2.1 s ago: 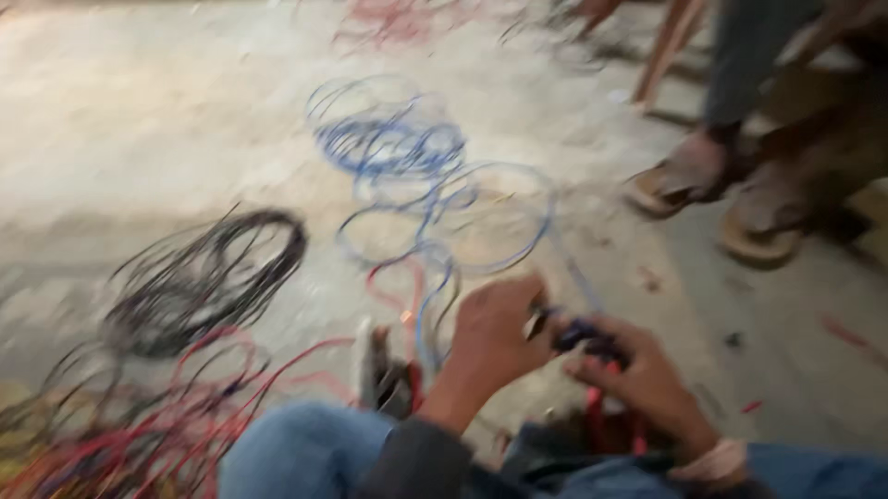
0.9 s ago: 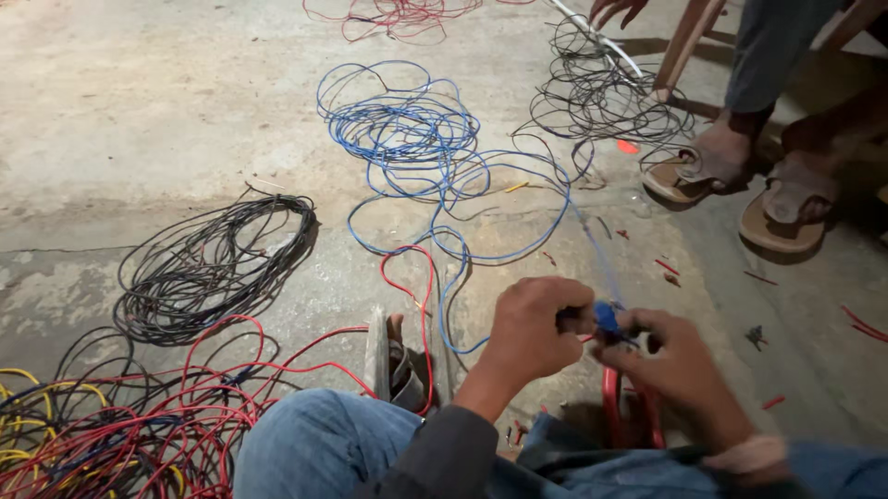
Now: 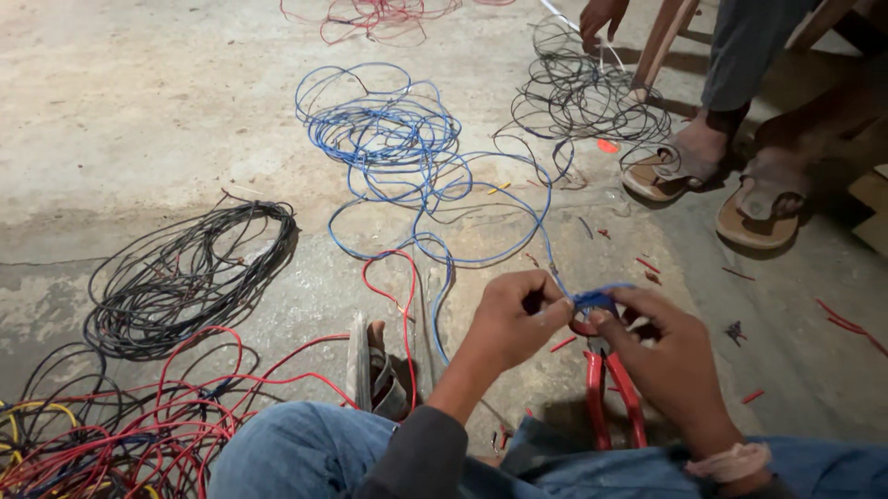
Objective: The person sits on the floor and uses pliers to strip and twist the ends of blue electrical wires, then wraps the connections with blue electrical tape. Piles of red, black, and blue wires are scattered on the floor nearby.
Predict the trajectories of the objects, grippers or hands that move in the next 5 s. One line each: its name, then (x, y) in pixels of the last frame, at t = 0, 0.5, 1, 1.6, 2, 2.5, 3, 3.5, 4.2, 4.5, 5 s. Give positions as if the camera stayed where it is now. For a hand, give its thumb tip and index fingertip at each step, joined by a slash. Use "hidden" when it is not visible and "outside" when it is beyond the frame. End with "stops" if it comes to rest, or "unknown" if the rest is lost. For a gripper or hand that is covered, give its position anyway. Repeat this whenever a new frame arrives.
roll of blue electrical tape: (592, 309) (639, 303) (609, 328) (588, 335) (620, 280) (612, 312) (602, 324) (577, 353) (585, 335) (573, 366) (616, 361)
long blue electrical wire: (573, 301) (596, 319) (575, 313) (584, 310) (603, 313) (576, 306) (571, 313) (595, 315) (563, 317) (595, 320) (595, 333)
left hand: (568, 304)/(556, 310) (587, 330)/(573, 320) (576, 327)/(562, 313) (555, 336)/(564, 319) (559, 343)/(578, 322) (565, 315)/(571, 313) (568, 312)/(553, 324) (564, 350)/(564, 334) (543, 325)/(550, 318) (559, 330)/(562, 327) (574, 325)/(570, 328)
right hand: (598, 319)/(605, 298) (665, 336)/(641, 292) (607, 330)/(628, 320) (593, 332)/(602, 342) (640, 348)/(620, 284) (616, 319)/(674, 294) (603, 338)/(602, 330) (565, 376)/(568, 333) (606, 326)/(589, 332) (573, 339)/(584, 353) (597, 315)/(579, 350)

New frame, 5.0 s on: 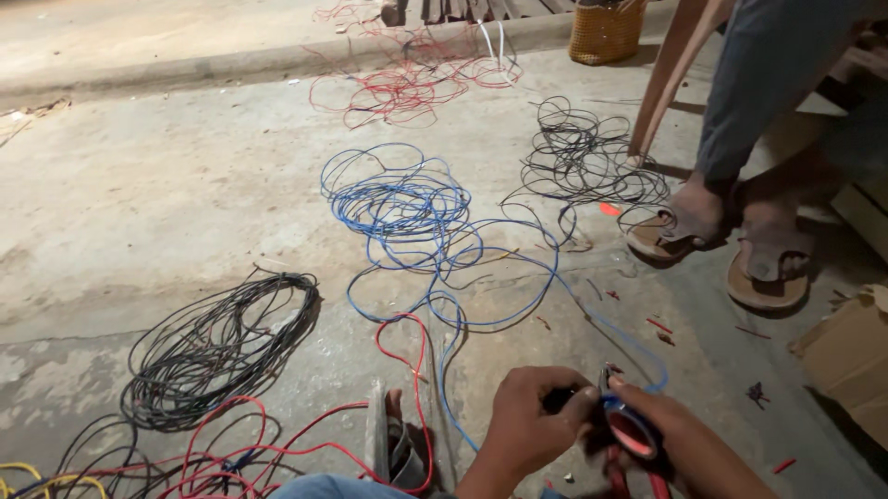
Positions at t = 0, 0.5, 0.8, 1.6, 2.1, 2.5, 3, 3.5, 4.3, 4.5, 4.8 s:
roll of blue electrical tape: (631, 428) hidden hidden hidden hidden hidden hidden (696, 385) (651, 418) (649, 418) (644, 415)
long blue electrical wire: (606, 399) (558, 409) (554, 367) (526, 359) (566, 398) (573, 413) (601, 360) (626, 399) (596, 396) (597, 396) (588, 397)
left hand: (584, 392)/(581, 395) (517, 356)/(514, 365) (528, 334)/(518, 357) (205, 373)/(175, 373) (153, 417)/(130, 424) (201, 451)/(184, 457) (599, 387)/(613, 398) (583, 439)/(601, 412) (563, 410)/(589, 392) (555, 416)/(585, 393) (553, 403)/(574, 388)
right hand: (608, 381)/(594, 417) (575, 431)/(575, 430) (605, 426)/(592, 417) (751, 332)/(749, 343) (568, 397)/(551, 420) (594, 388)/(578, 398) (596, 399)/(576, 411) (651, 374)/(650, 378) (598, 407)/(606, 396) (600, 415)/(602, 399) (596, 416)/(597, 398)

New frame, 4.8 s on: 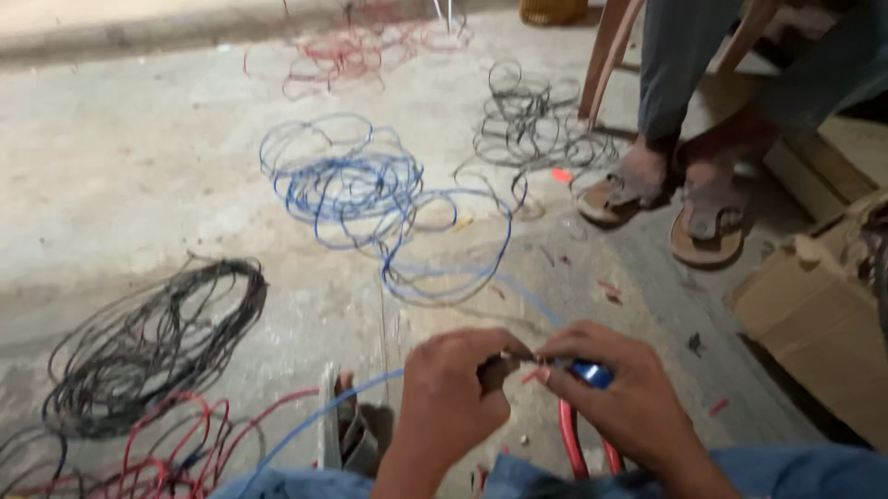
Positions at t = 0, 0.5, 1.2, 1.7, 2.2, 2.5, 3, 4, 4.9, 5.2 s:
roll of blue electrical tape: (590, 373) (597, 377) (607, 383) (598, 390) (589, 397) (584, 402) (612, 413) hidden hidden hidden
long blue electrical wire: (536, 360) (534, 365) (543, 367) (547, 383) (535, 387) (535, 386) (566, 409) (558, 373) (561, 373) (554, 361)
left hand: (501, 369)/(521, 353) (492, 379)/(516, 360) (551, 378)/(527, 363) (555, 396)/(537, 379) (523, 419)/(521, 403) (535, 410)/(529, 392) (556, 450)/(562, 437) (534, 391)/(539, 380) (532, 389)/(546, 372) (535, 389)/(535, 372)
right hand: (544, 378)/(546, 360) (557, 391)/(545, 357) (558, 378)/(553, 361) (579, 408)/(559, 384) (560, 429)/(543, 405) (548, 404)/(541, 383) (589, 446)/(564, 421) (577, 390)/(574, 364) (586, 382)/(573, 358) (570, 372)/(569, 355)

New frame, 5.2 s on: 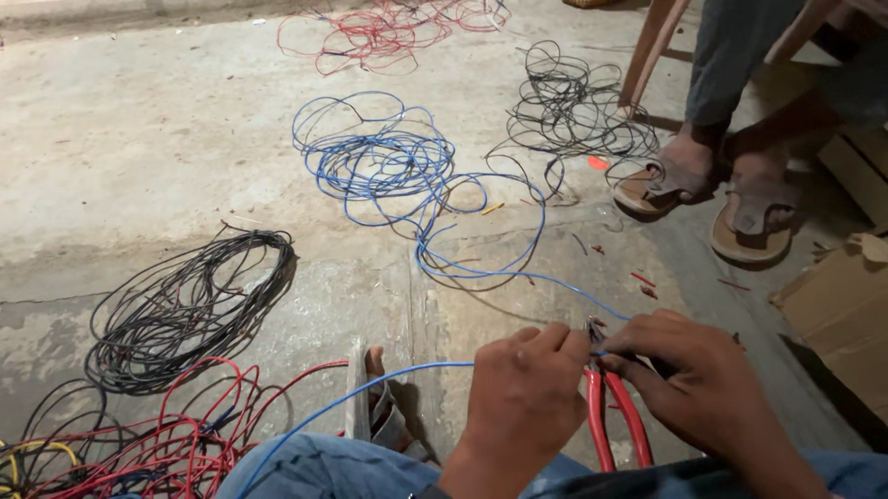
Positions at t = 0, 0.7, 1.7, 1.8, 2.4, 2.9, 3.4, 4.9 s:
roll of blue electrical tape: hidden hidden (577, 346) (575, 348) (564, 354) (580, 311) (571, 341) (596, 355)
long blue electrical wire: (595, 352) (595, 358) (546, 325) (547, 323) (541, 329) (572, 333) (561, 321) (570, 340)
left hand: (574, 380)/(576, 362) (580, 356)/(583, 373) (559, 340)/(562, 327) (560, 345)/(562, 331) (551, 345)/(532, 337) (561, 332)/(555, 327) (552, 326)/(542, 324) (565, 347)/(548, 344)
right hand: (610, 365)/(609, 348) (608, 367)/(605, 355) (567, 365)/(585, 370) (560, 373)/(580, 370) (566, 384)/(567, 369) (593, 342)/(577, 347) (594, 358)/(582, 362) (580, 373)/(596, 347)

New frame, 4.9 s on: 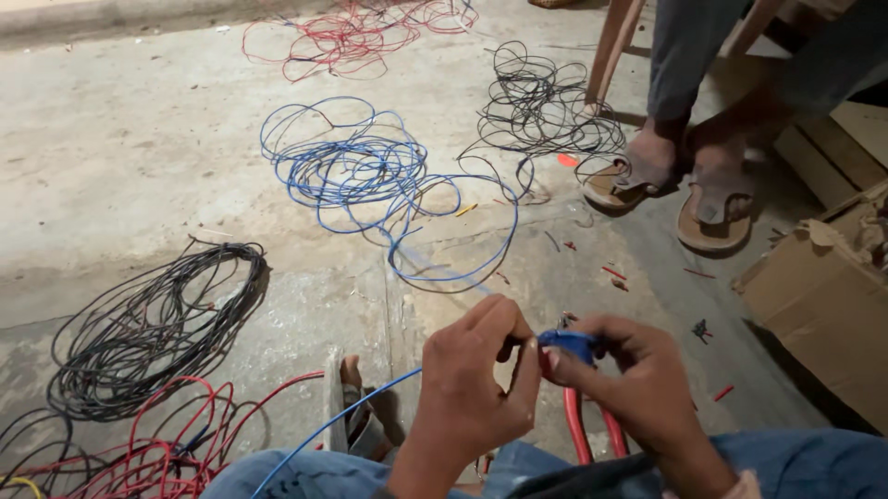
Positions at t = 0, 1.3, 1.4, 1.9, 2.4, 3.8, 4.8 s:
roll of blue electrical tape: (568, 349) (594, 331) (586, 315) (574, 368) (562, 339) (559, 313) (544, 331)
long blue electrical wire: (537, 338) (564, 345) (573, 354) (549, 363) (533, 328) (532, 322) (515, 333)
left hand: (532, 345)/(516, 344) (556, 361)/(559, 350) (563, 376)/(564, 366) (558, 365)/(545, 360) (537, 332)/(528, 331) (545, 329)/(531, 312) (533, 338)/(511, 330)
right hand: (553, 368)/(567, 342) (626, 337)/(595, 321) (617, 344)/(589, 308) (572, 400)/(559, 376) (554, 346)/(590, 329) (566, 338)/(572, 318) (549, 358)/(573, 324)

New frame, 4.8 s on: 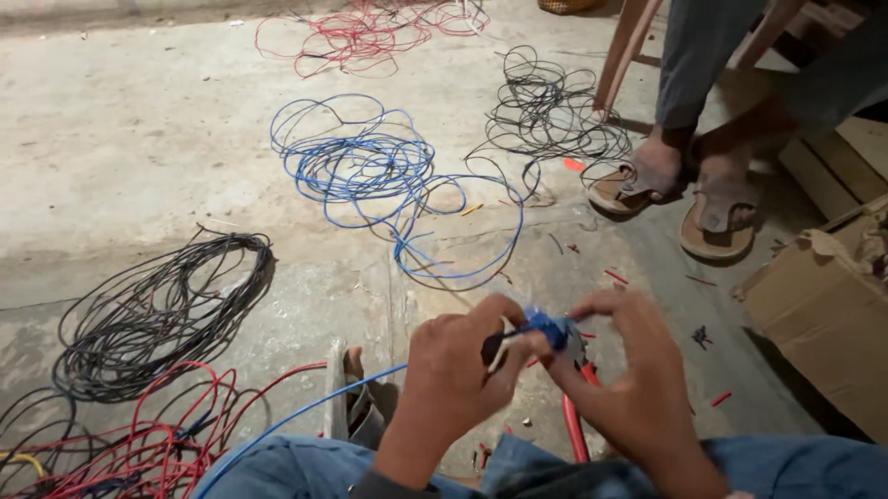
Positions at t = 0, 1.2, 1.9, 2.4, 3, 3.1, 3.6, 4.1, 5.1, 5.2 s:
roll of blue electrical tape: (547, 330) (530, 342) (531, 311) (530, 345) (574, 304) (557, 323) (568, 352) (597, 341) (514, 326) (516, 329)
long blue electrical wire: (519, 330) (531, 357) (546, 319) (529, 321) (570, 346) (556, 340) (539, 325) (557, 344) (543, 355) (544, 356)
left hand: (536, 335)/(514, 326) (509, 372)/(529, 355) (516, 331)/(514, 292) (506, 324)/(513, 316) (541, 365)/(551, 349) (535, 351)/(546, 343) (530, 326)/(538, 323) (536, 342)/(557, 356) (543, 322)/(524, 355) (542, 330)/(525, 360)
right hand: (551, 356)/(576, 323) (546, 389)/(536, 334) (548, 350)/(562, 312) (550, 331)/(541, 353) (590, 335)/(568, 317) (569, 337)/(553, 335) (598, 320)/(570, 338) (569, 360)/(566, 336) (558, 361)/(559, 357) (563, 360)/(564, 357)

